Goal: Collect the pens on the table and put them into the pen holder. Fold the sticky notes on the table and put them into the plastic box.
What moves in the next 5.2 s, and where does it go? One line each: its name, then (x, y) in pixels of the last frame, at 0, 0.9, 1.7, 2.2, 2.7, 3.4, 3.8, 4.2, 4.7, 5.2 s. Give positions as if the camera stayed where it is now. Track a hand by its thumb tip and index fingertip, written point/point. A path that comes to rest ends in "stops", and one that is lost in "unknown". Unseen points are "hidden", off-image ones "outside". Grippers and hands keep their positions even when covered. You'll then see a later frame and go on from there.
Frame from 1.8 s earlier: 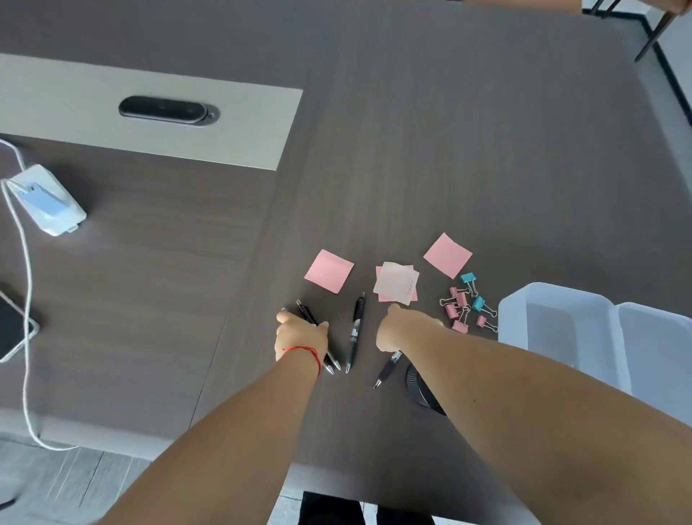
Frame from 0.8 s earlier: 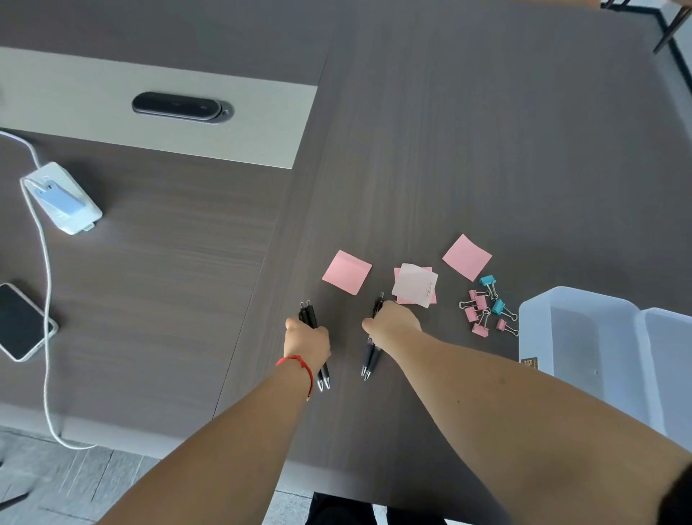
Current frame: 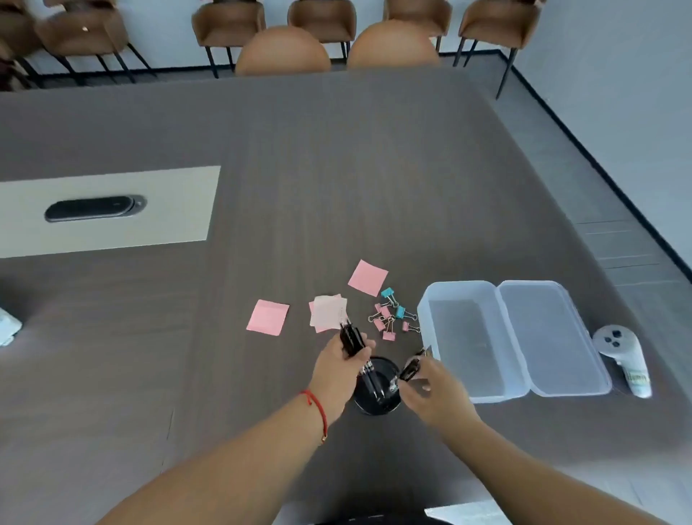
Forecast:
bunch of black pens: (362, 360) (362, 386) (353, 391) stops
pair of black pens: (407, 372) (376, 391) (385, 392) stops
pink sticky note: (267, 317) (267, 317) (267, 317) (267, 317) (271, 321) (307, 302) (324, 316) (325, 318) (362, 268) (475, 294)
pink sticky note: (368, 278) (368, 278) (368, 278) (368, 278) (365, 282) (331, 314) (329, 317) (328, 319) (363, 269) (476, 294)
stack of pale pink sticky notes: (329, 313) (329, 313) (329, 313) (329, 313) (329, 313) (329, 313) (329, 314) (326, 317) (362, 268) (476, 293)
left hand: (367, 352)/(368, 340) (359, 379)/(361, 369) (274, 309)/(276, 316) (265, 322)/(246, 319) (259, 329)/(247, 331) (305, 310)/(304, 307) (303, 324)/(303, 320) (316, 326)/(301, 321) (347, 269)/(346, 274) (453, 294)/(459, 292)
right hand: (400, 385)/(403, 382) (383, 407)/(376, 395) (386, 331)/(381, 305) (374, 272)/(377, 250) (375, 284)/(384, 277) (338, 317)/(348, 302) (348, 309)/(343, 301) (334, 320)/(334, 326) (373, 262)/(371, 271) (495, 296)/(482, 294)

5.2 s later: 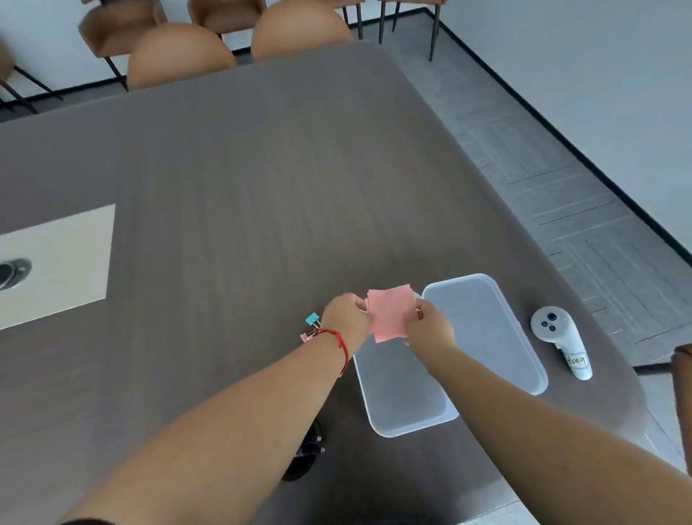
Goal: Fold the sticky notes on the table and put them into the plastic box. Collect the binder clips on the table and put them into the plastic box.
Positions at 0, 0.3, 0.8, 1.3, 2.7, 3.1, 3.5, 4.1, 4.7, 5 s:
pink sticky note: (391, 313) (388, 332) (377, 336) stops
pink sticky note: (391, 314) (389, 333) (378, 337) hidden hidden hidden hidden hidden hidden hidden
stack of pale pink sticky notes: (391, 314) (388, 333) (377, 337) stops
bunch of pink binder clips: (312, 348) (312, 348) (312, 348) (312, 348) (292, 347) (284, 345) (257, 358) (238, 372) (388, 327) (397, 344)
left hand: (367, 319)/(371, 317) (363, 332)/(362, 324) (350, 318)/(348, 324) (313, 370)/(294, 327) (297, 365)/(292, 346) (289, 362)/(283, 350) (266, 359)/(254, 352) (247, 367)/(231, 367) (403, 346)/(392, 327) (404, 351)/(393, 342)
right hand: (413, 312)/(402, 310) (409, 333)/(399, 321) (393, 338)/(391, 339) (327, 304)/(312, 275) (322, 352)/(316, 339) (330, 357)/(322, 347) (343, 368)/(323, 356) (342, 376)/(332, 371) (414, 368)/(411, 366) (420, 390)/(413, 372)

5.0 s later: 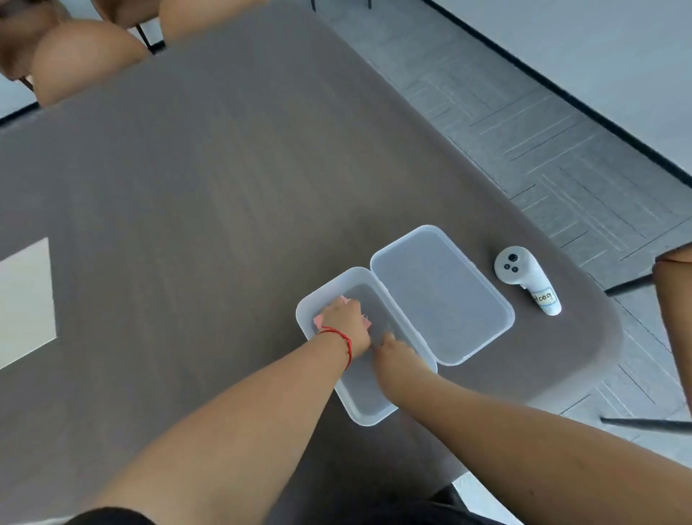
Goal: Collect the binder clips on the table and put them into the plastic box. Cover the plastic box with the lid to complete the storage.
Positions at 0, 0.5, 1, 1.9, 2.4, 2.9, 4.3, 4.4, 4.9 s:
bunch of pink binder clips: (359, 320) (363, 329) (353, 334) stops
teal binder clips: hidden (376, 356) (365, 361) (371, 368) (382, 375) (393, 381) (409, 418) stops
pink binder clip: (296, 358) (296, 358) (296, 358) (302, 376) (288, 369) (370, 346) (372, 359) (372, 359) hidden
translucent plastic box lid: (442, 294) (442, 294) (442, 294) (442, 294) (442, 294) (442, 294) (442, 294) (440, 294) (377, 314)
left hand: (366, 326)/(356, 319) (366, 342)/(363, 327) (294, 374)/(290, 362) (302, 370)/(299, 356) (282, 368)/(285, 366) (356, 347)/(364, 350) (335, 378)/(329, 368) (335, 375)/(328, 365) (325, 341)/(326, 361)
right hand: (388, 362)/(381, 344) (394, 367)/(385, 359) (388, 360)/(381, 354) (390, 361)/(381, 351) (397, 370)/(384, 359) (410, 375)/(389, 363) (463, 355)/(465, 380) (463, 354)/(467, 370) (437, 396)/(455, 390)

